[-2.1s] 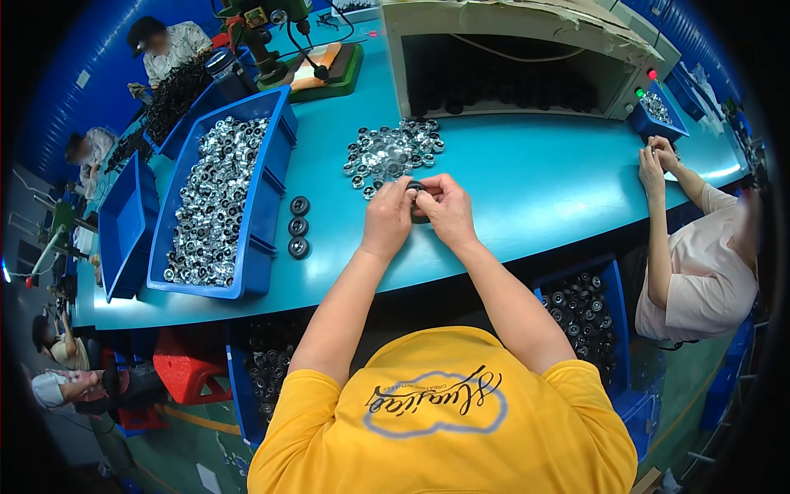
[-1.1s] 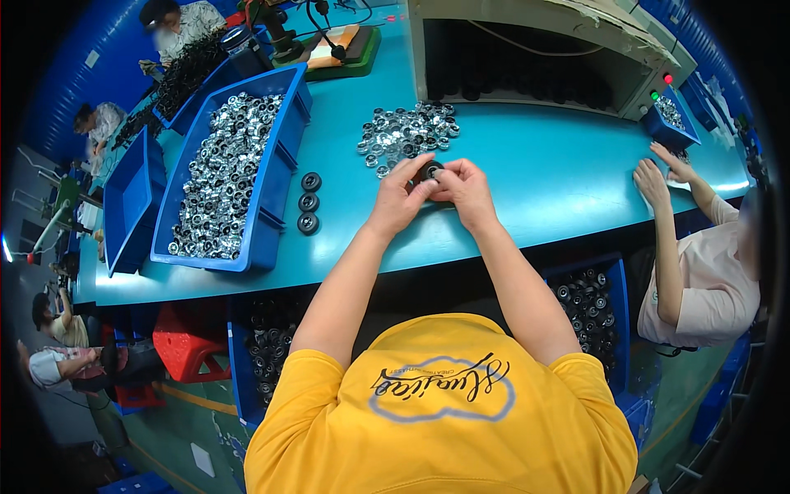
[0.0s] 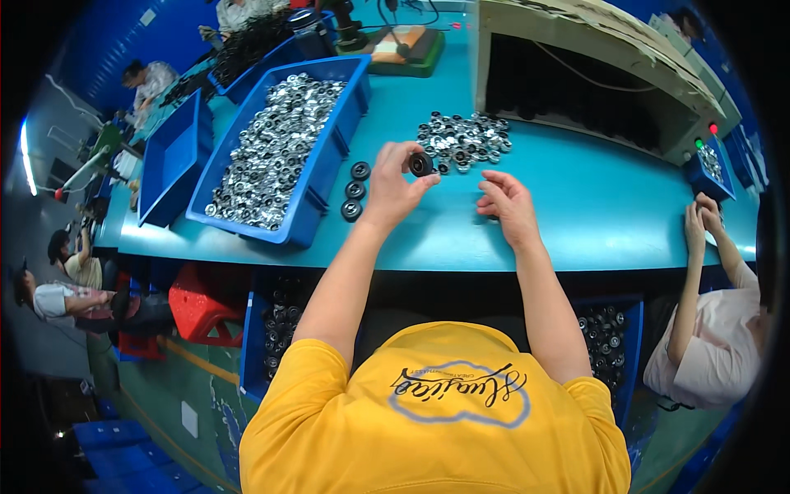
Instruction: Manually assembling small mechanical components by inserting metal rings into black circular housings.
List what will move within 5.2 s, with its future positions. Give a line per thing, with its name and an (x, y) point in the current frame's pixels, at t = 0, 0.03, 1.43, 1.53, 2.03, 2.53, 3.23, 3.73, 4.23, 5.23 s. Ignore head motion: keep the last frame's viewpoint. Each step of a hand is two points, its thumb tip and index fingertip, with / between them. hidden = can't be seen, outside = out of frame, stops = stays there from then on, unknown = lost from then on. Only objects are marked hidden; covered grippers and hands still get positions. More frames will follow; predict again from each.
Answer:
black wheel with metal hub: (420, 164) (414, 161) (371, 158) stops
black circular housing: hidden hidden hidden hidden hidden hidden hidden hidden (526, 113) (483, 173)
left hand: (436, 180)/(421, 154) (429, 177)/(414, 151) (233, 382)/(304, 376) (174, 433)/(256, 434) (184, 490)/outside (375, 167)/(371, 158) (369, 161)/(370, 150) (432, 191)/(431, 186) (496, 194)/(496, 190) (479, 179)/(481, 179)
right hand: (482, 185)/(480, 176) (483, 186)/(480, 177) (521, 164)/(520, 161) (517, 161)/(516, 159) (517, 165)/(516, 161) (513, 165)/(513, 163) (513, 165)/(513, 162) (514, 166)/(512, 163) (526, 121)/(529, 116) (484, 176)/(484, 178)

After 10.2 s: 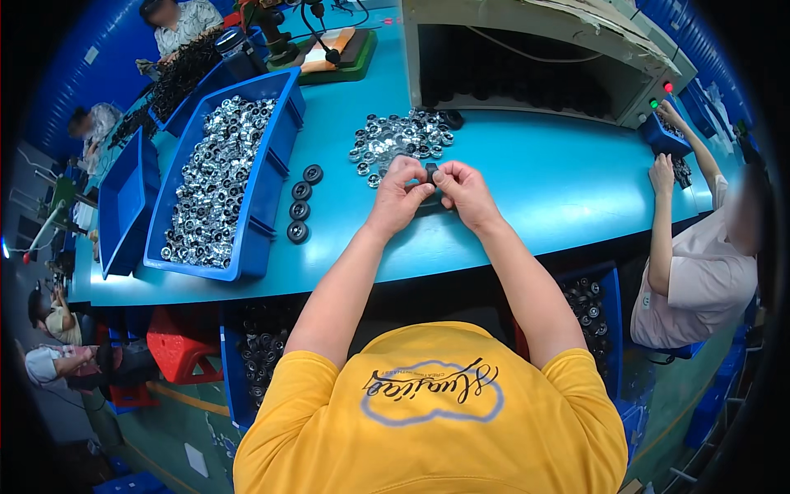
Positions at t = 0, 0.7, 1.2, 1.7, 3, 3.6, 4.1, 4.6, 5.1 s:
black circular housing: (431, 174) (413, 166) (422, 169) (424, 171) (423, 171) (424, 173) (430, 174) (430, 175) (434, 180)
silver metal ring: hidden (447, 158) (428, 173) (431, 173) (423, 173) (423, 175) (426, 176) stops
left hand: (432, 189)/(427, 184) (403, 163)/(414, 166) (412, 168)/(421, 172) (417, 170)/(422, 171) (421, 175)/(423, 159) (422, 177)/(426, 160) (422, 179)/(428, 161) (429, 184)/(431, 159) (427, 192)/(436, 165)
right hand: (435, 171)/(433, 178) (443, 165)/(449, 157) (426, 186)/(435, 175) (429, 184)/(438, 174) (427, 175)/(428, 165) (427, 179)/(430, 169) (429, 180)/(432, 172) stops

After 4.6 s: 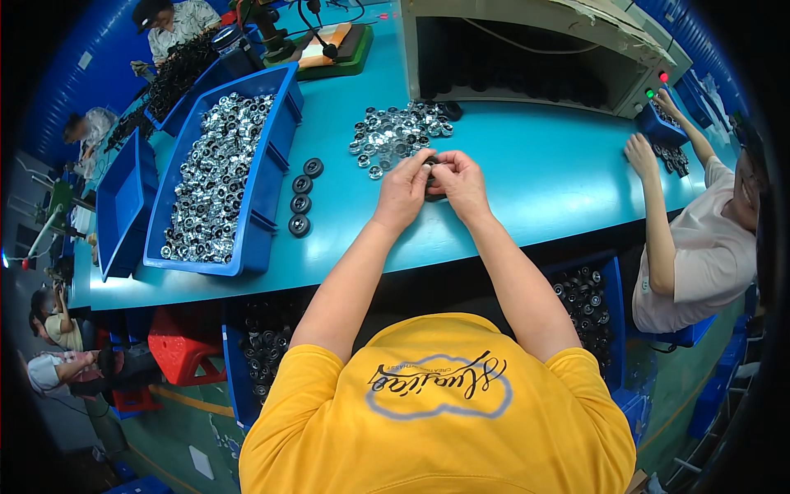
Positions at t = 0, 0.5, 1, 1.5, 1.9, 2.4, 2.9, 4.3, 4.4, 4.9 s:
black circular housing: (430, 165) (435, 170) (430, 167) (424, 171) (426, 175) (407, 175) hidden hidden hidden hidden
silver metal ring: (428, 167) (430, 167) (432, 167) (424, 171) (427, 175) (408, 175) hidden hidden hidden hidden
left hand: (429, 175)/(431, 150) (428, 183)/(436, 155) (434, 186)/(434, 153) (436, 185)/(428, 154) (437, 187)/(427, 167) (415, 189)/(399, 168) (337, 221)/(314, 196) (331, 181)/(322, 169) (326, 193)/(319, 179) (326, 212)/(310, 212)
right hand: (433, 167)/(434, 162) (435, 170)/(436, 164) (442, 167)/(435, 164) (438, 170)/(433, 157) (437, 179)/(431, 167) (449, 161)/(441, 158) (443, 164)/(438, 162) (437, 171)/(432, 168) (435, 172)/(430, 169) (462, 122)/(456, 118)

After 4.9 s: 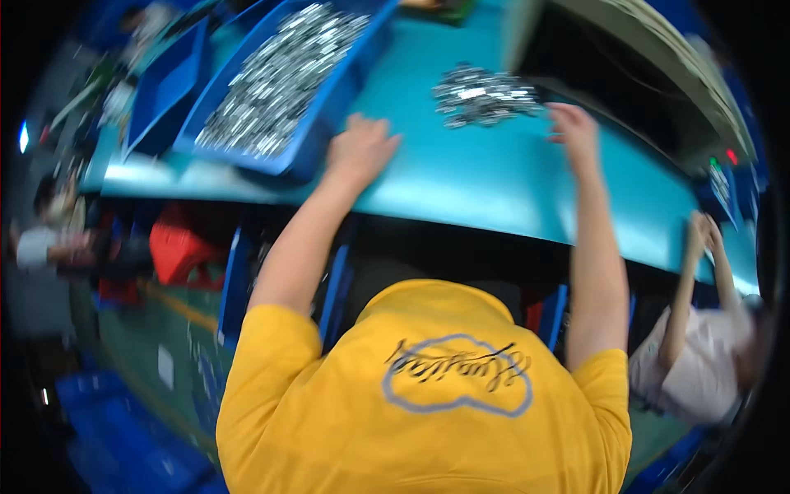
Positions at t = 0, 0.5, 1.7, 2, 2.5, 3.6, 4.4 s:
black circular housing: (543, 96) hidden (492, 144) (489, 147) (495, 148) stops
left hand: (393, 142)/(376, 137) (288, 292)/(282, 288) (489, 147)/(491, 149) (486, 145)/(491, 150) (489, 144)/(495, 150) (497, 167)/(490, 163) (493, 154)/(493, 158)
right hand: (553, 112)/(548, 106) (552, 99)/(557, 91) (495, 149)/(495, 153) (492, 155)/(496, 157) (497, 154)/(499, 158) (502, 156)/(499, 159) (493, 163)/(499, 165)

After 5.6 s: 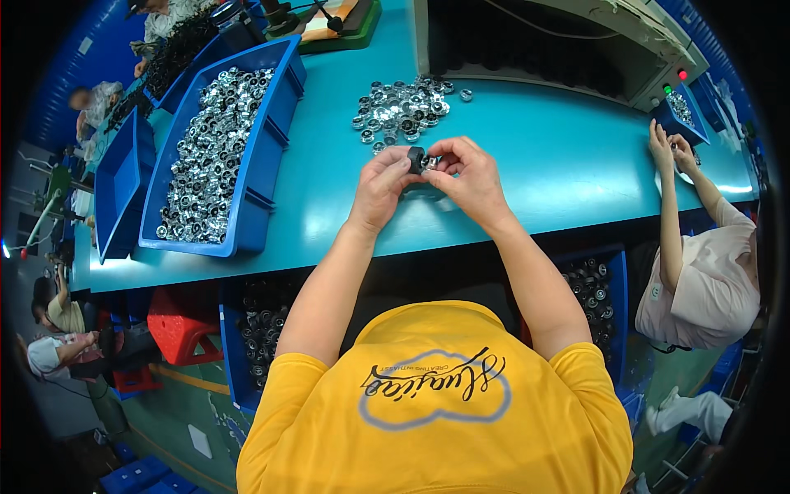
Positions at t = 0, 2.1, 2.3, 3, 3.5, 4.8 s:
left hand: (404, 161)/(417, 154) (420, 169)/(418, 159) (418, 170)/(415, 161) (420, 172)/(417, 158) (422, 170)/(424, 158) (430, 186)/(428, 147)

